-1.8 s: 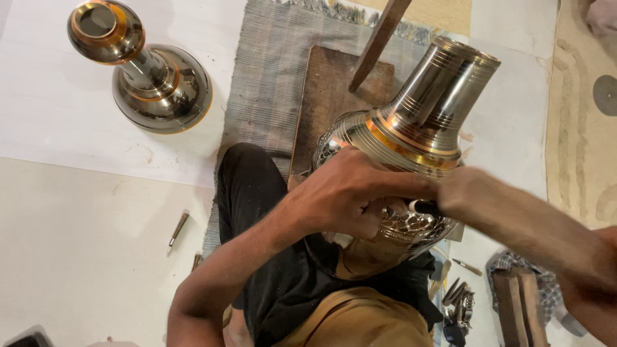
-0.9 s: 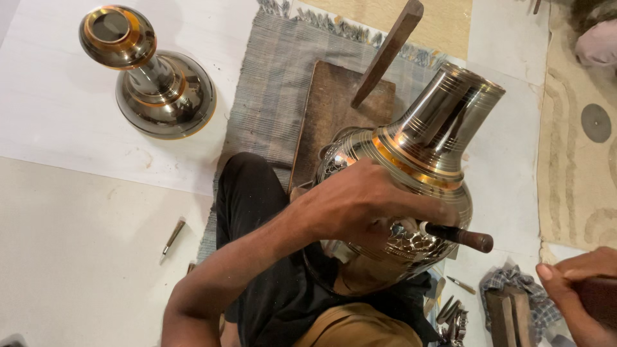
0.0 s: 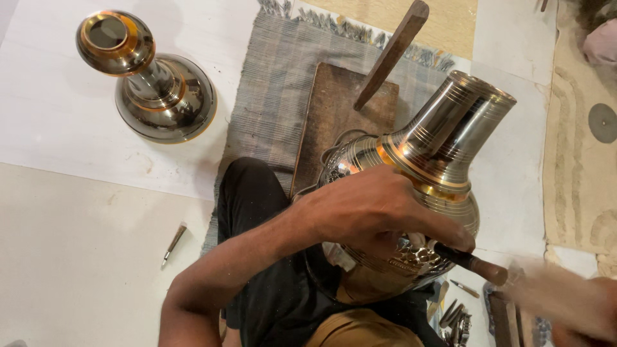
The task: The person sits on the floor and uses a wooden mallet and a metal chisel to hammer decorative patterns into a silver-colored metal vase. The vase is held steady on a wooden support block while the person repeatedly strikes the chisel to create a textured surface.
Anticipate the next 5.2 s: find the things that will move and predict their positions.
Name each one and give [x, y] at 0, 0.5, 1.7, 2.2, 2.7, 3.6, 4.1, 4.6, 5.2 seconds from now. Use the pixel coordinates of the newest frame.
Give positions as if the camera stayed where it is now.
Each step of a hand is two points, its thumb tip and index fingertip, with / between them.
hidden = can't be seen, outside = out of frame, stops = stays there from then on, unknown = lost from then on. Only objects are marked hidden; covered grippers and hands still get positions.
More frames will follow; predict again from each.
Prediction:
wooden mallet: [564, 297] [562, 287] [517, 251] [581, 289] [541, 254] [578, 285] [534, 252] [578, 283] [529, 241]
dark-handled metal chisel: [463, 259] [463, 265] [454, 230] [450, 229] [447, 229] [453, 231] [448, 230] [438, 227] [431, 228]
left hand: [405, 243]/[468, 241] [404, 244]/[471, 246] [403, 221]/[455, 213] [405, 216]/[452, 209] [398, 219]/[450, 210] [401, 217]/[457, 211] [394, 213]/[447, 209] [384, 210]/[442, 208] [393, 212]/[440, 210]
right hand: [546, 289]/[556, 296] [544, 297]/[555, 298] [484, 304]/[502, 299] [506, 272]/[525, 272] [512, 270]/[530, 273] [530, 264]/[546, 271] [537, 265]/[552, 276] [521, 265]/[537, 278] [534, 264]/[547, 260]

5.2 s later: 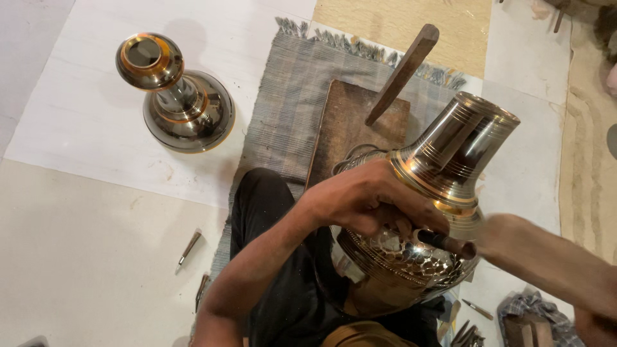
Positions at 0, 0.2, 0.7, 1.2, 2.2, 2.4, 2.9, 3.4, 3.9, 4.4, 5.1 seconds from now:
wooden mallet: [551, 262] [536, 264] [481, 265] [428, 261] [430, 259] [430, 256] [412, 249] [428, 260] [467, 278] [486, 283] [511, 286]
dark-handled metal chisel: [440, 241] [433, 241] [300, 173] [319, 73] [348, 87] [349, 99] [358, 141] [506, 262] [510, 274] [498, 270] [481, 263]
large engraved silver vase: [417, 204] [417, 204] [417, 204] [382, 197] [407, 200] [424, 205] [430, 215] [454, 206] stops
left hand: [402, 224]/[448, 223] [393, 225]/[442, 224] [312, 189]/[305, 162] [319, 94]/[321, 70] [345, 112]/[352, 89] [351, 124]/[349, 96] [366, 160]/[351, 125] [477, 271]/[510, 252] [465, 279]/[525, 263] [450, 269]/[493, 252] [450, 266]/[489, 251]
right hand: [558, 287]/[572, 284] [554, 285]/[566, 281] [437, 286]/[443, 281] [387, 304]/[391, 290] [394, 292]/[395, 280] [405, 284]/[401, 266] [394, 272]/[387, 256] [410, 299]/[419, 285] [465, 324]/[493, 293] [500, 330]/[525, 299] [514, 329]/[539, 298]

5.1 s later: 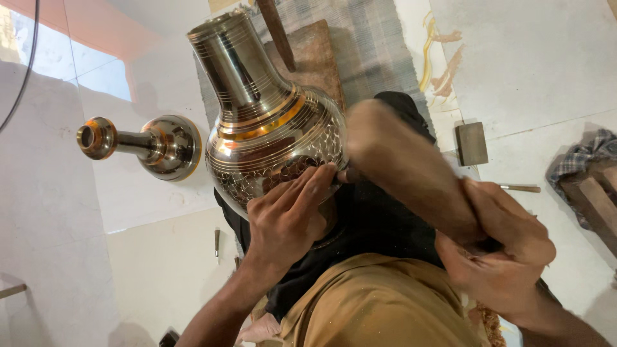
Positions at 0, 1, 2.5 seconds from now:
wooden mallet: [419, 178] [452, 165] [446, 179]
dark-handled metal chisel: [341, 176] [341, 178] [352, 189]
left hand: [308, 195]/[327, 165] [308, 194]/[327, 169] [318, 202]/[334, 176]
right hand: [445, 225]/[459, 177] [429, 205]/[446, 176] [435, 227]/[453, 183]

